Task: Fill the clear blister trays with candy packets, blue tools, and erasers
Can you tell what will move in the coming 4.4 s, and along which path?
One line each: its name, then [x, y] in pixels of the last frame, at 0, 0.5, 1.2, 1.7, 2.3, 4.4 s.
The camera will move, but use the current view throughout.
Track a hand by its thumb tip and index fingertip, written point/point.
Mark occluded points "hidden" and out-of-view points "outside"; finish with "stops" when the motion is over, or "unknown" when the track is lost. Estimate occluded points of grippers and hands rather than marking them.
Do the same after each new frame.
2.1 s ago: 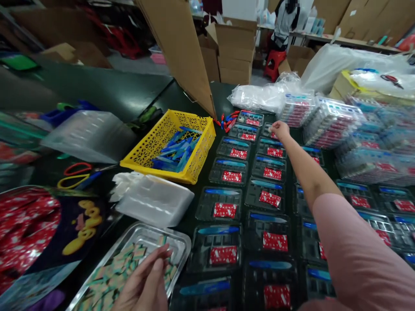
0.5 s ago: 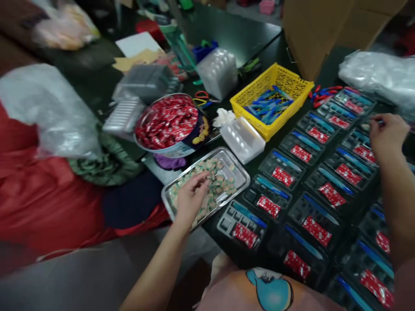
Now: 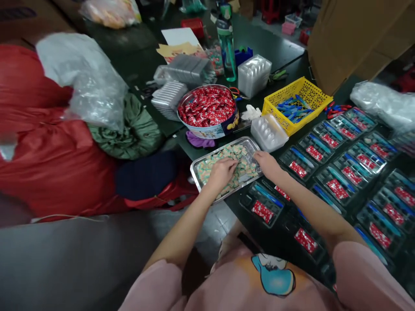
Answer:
stack of beige-green erasers: hidden hidden [242, 160] [244, 162] [246, 164] [336, 117]
right hand: [257, 162]/[253, 161] [256, 160]/[256, 159] [251, 164]/[249, 159] [251, 161]/[251, 159] [249, 167]/[245, 164] [337, 118]/[336, 118]

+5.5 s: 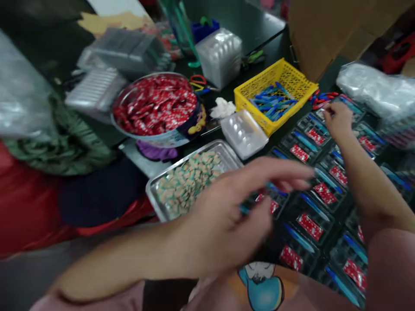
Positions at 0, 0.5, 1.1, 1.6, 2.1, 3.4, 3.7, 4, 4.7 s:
stack of beige-green erasers: hidden hidden hidden hidden hidden [202, 186] [207, 186] [214, 185] [217, 186]
right hand: [323, 110]/[315, 108] [286, 171]/[276, 166] [247, 181]/[243, 176] [228, 178]/[230, 177] [231, 180]/[227, 176] [215, 191]/[220, 185] [217, 188]/[223, 183] [217, 188]/[218, 177] [221, 193]/[220, 189]

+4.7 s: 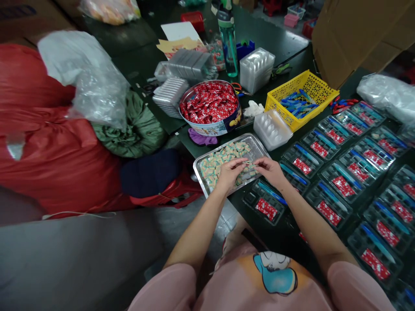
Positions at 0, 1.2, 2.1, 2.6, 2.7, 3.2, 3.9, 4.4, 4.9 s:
stack of beige-green erasers: [251, 163] [249, 162] [248, 163] [248, 162] [248, 162] [250, 163] [312, 137] [325, 125] [324, 120]
left hand: [246, 165]/[247, 160] [244, 166]/[249, 160] [244, 163]/[246, 159] [245, 162]/[245, 158] [245, 162]/[245, 158] [248, 164]/[248, 160] [264, 166]/[263, 161] [253, 166]/[254, 163] [251, 163]/[251, 160]
right hand: [254, 168]/[253, 166] [252, 165]/[249, 159] [250, 167]/[248, 166] [250, 166]/[249, 160] [250, 165]/[250, 161] [252, 165]/[253, 164] [310, 138]/[315, 138] [324, 126]/[327, 127] [325, 122]/[324, 120]

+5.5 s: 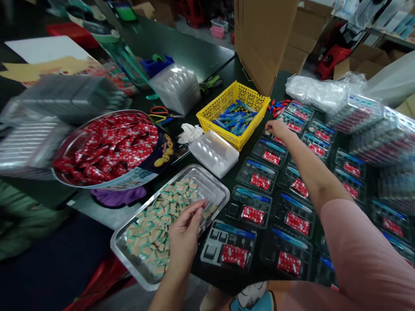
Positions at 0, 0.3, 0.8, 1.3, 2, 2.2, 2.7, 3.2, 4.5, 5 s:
stack of beige-green erasers: hidden hidden hidden hidden hidden hidden [171, 222] [172, 230] [180, 226] [187, 224]
left hand: [201, 211]/[202, 204] [199, 212]/[200, 204] [200, 210]/[200, 202] [187, 213]/[190, 205] [196, 204]/[201, 199] [184, 209]/[189, 204] [175, 228]/[178, 222] [176, 235]/[177, 231] [183, 230]/[183, 226] [184, 231]/[186, 221]
right hand: [270, 131]/[266, 129] [271, 130]/[266, 127] [269, 131]/[266, 131] [268, 132]/[266, 132] [218, 197]/[213, 198] [200, 191]/[196, 189] [204, 205]/[202, 206] [208, 208]/[205, 207] [205, 216]/[206, 213] [185, 229]/[192, 220]

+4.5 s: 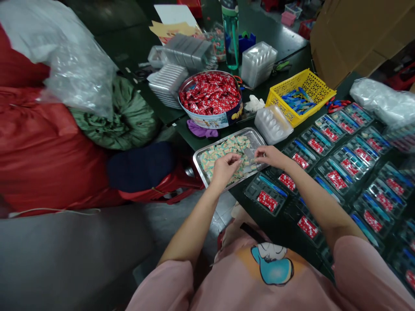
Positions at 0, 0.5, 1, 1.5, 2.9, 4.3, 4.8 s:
stack of beige-green erasers: [240, 159] [246, 159] [245, 157] [239, 160] [249, 157] [306, 132] [305, 135]
left hand: [241, 162]/[241, 160] [245, 161]/[244, 157] [244, 159]/[244, 156] [241, 163]/[238, 159] [249, 162]/[243, 155] [252, 162]/[250, 156] [240, 153]/[240, 146]
right hand: [255, 162]/[255, 161] [247, 160]/[249, 159] [246, 159]/[248, 157] [253, 167]/[253, 167] [250, 161]/[248, 157] [307, 133]/[305, 133] [309, 133]/[307, 133]

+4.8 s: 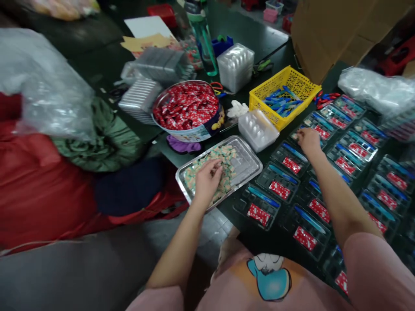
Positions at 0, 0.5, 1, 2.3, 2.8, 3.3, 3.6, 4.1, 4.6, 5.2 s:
stack of beige-green erasers: hidden hidden hidden [229, 156] [230, 159] [217, 159] [216, 158] [219, 162] [212, 163] [212, 162]
left hand: [223, 167]/[223, 160] [227, 159]/[231, 154] [232, 154]/[236, 152] [231, 156]/[225, 156] [230, 161]/[226, 160] [219, 159]/[216, 156] [217, 160]/[214, 156] [218, 163]/[216, 160] [211, 164]/[207, 162] [211, 165]/[208, 160]
right hand: [298, 135]/[297, 134] [260, 165]/[257, 165] [244, 153]/[239, 150] [235, 158]/[235, 155] [234, 161]/[232, 159] [245, 153]/[242, 152] [244, 154]/[242, 155] [223, 160]/[224, 159] [228, 156]/[226, 154] [228, 157]/[228, 156]

